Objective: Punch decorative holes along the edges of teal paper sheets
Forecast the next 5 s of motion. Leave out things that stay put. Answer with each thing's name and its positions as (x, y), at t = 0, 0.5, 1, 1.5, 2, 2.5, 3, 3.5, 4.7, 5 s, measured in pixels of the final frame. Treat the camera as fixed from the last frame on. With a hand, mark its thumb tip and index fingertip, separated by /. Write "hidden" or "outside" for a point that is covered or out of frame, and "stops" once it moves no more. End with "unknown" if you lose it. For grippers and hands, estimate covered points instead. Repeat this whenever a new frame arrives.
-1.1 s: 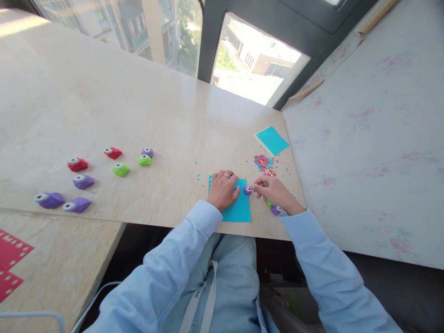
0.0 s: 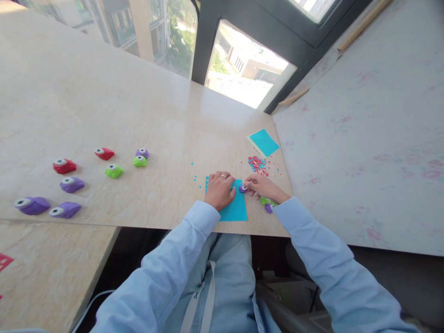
purple craft punch: (243, 189) (242, 189) (243, 190) (242, 190) (242, 190) (243, 188) (250, 184) (257, 179) stops
green craft punch: (114, 171) (114, 171) (114, 171) (114, 171) (114, 171) (114, 171) (114, 171) (114, 171) (138, 172) (144, 174)
left hand: (234, 188)/(235, 183) (234, 187)/(235, 183) (234, 187)/(235, 183) (234, 187)/(235, 183) (233, 186)/(236, 183) (232, 185)/(235, 183) (231, 185)/(234, 184) (229, 183)/(233, 181) (145, 178)/(137, 167) (149, 179)/(145, 171)
right hand: (243, 184)/(246, 186) (243, 185)/(244, 189) (245, 186)/(250, 190) (243, 188)/(250, 192) (242, 190)/(248, 191) (243, 188)/(248, 188) (252, 189)/(249, 182) (240, 206)/(237, 203) (243, 209)/(240, 207) (243, 209)/(239, 207)

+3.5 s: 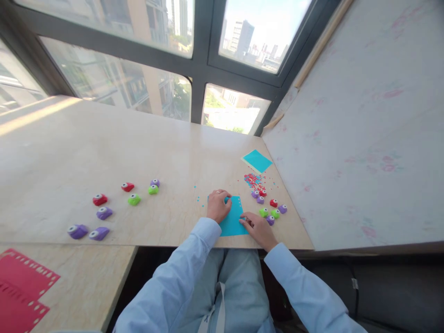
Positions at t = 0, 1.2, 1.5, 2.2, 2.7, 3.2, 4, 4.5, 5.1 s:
green craft punch: (134, 200) (153, 198) (158, 199) (198, 216) (205, 212) stops
left hand: (229, 199)/(232, 197) (159, 202)/(152, 194) (161, 203)/(158, 197) (199, 221)/(204, 214) (209, 216)/(208, 208) (207, 215)/(208, 208) stops
right hand: (241, 220)/(239, 218) (244, 222)/(241, 221) (243, 222)/(241, 221) (244, 221)/(241, 221) (236, 210)/(234, 205) (214, 206)/(215, 195) (216, 200)/(213, 196) (215, 198)/(209, 197) (213, 199)/(208, 198)

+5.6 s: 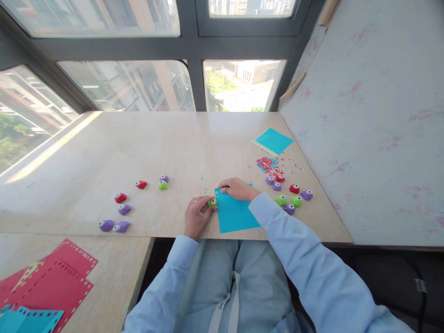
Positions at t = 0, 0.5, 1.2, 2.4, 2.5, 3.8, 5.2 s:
left hand: (215, 205)/(214, 199) (216, 205)/(214, 199) (215, 204)/(214, 198) (213, 203)/(215, 198) (213, 204)/(214, 197) (215, 202)/(209, 201) (219, 199)/(204, 200)
right hand: (221, 191)/(216, 190) (220, 190)/(215, 189) (216, 191)/(211, 189) (234, 219)/(227, 204) (234, 219)/(227, 204) (235, 218)/(231, 206) (245, 206)/(241, 198)

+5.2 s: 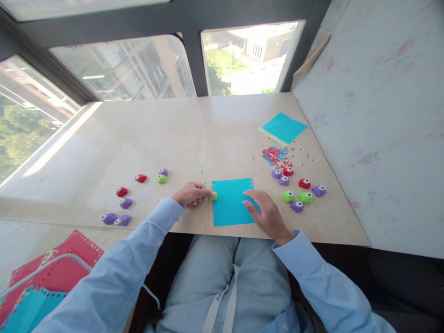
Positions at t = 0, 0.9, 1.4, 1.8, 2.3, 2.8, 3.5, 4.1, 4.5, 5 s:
green craft punch: (214, 195) (213, 196) (214, 196) (213, 196) (211, 196) (207, 197) (204, 196) (223, 207) (251, 197) (262, 189)
left hand: (218, 195)/(202, 195) (218, 195)/(207, 195) (218, 195)/(206, 193) (217, 195)/(206, 194) (214, 195)/(205, 193) (209, 193)/(208, 190) (200, 192)/(201, 197) (217, 201)/(220, 206) (224, 203)/(226, 199) (247, 187)/(247, 178)
right hand: (246, 203)/(242, 195) (247, 203)/(243, 195) (248, 202)/(243, 195) (249, 202)/(244, 194) (248, 203)/(241, 196) (253, 201)/(246, 195) (263, 203)/(257, 200) (222, 213)/(220, 201) (250, 201)/(248, 190) (263, 190)/(257, 184)

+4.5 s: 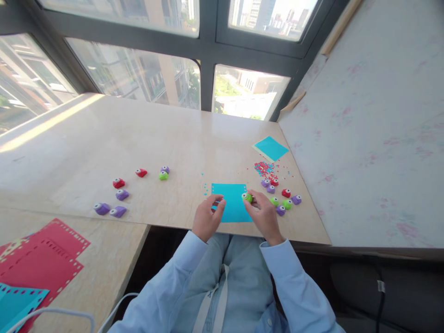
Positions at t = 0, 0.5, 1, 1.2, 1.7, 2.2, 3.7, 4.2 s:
green craft punch: (248, 197) (254, 193) (254, 192) (252, 189) (250, 188) (250, 190) (250, 187) (249, 186)
left hand: (225, 200)/(225, 199) (242, 191)/(242, 184) (241, 193)/(239, 186) (241, 193)/(238, 187) (241, 192)/(238, 186) (242, 194)/(238, 188) (239, 190)/(239, 185) (236, 186)/(239, 185)
right hand: (246, 200)/(245, 191) (255, 195)/(250, 190) (257, 195)/(251, 187) (255, 192)/(250, 185) (254, 192)/(248, 183) (251, 194)/(250, 183) (248, 205)/(249, 198) (251, 189)/(247, 184)

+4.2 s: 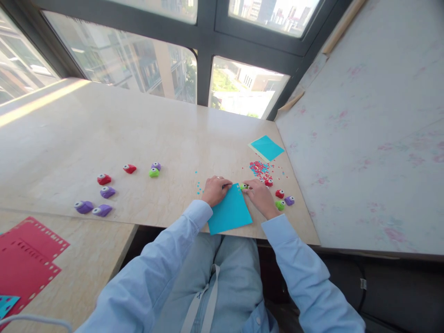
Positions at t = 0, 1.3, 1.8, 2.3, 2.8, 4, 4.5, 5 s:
green craft punch: (243, 186) (243, 189) (243, 192) stops
right hand: (245, 189)/(241, 184) (248, 192)/(238, 186) (245, 195)/(238, 189) (243, 195)/(239, 190) (244, 197)/(241, 193) (241, 194)/(248, 193) stops

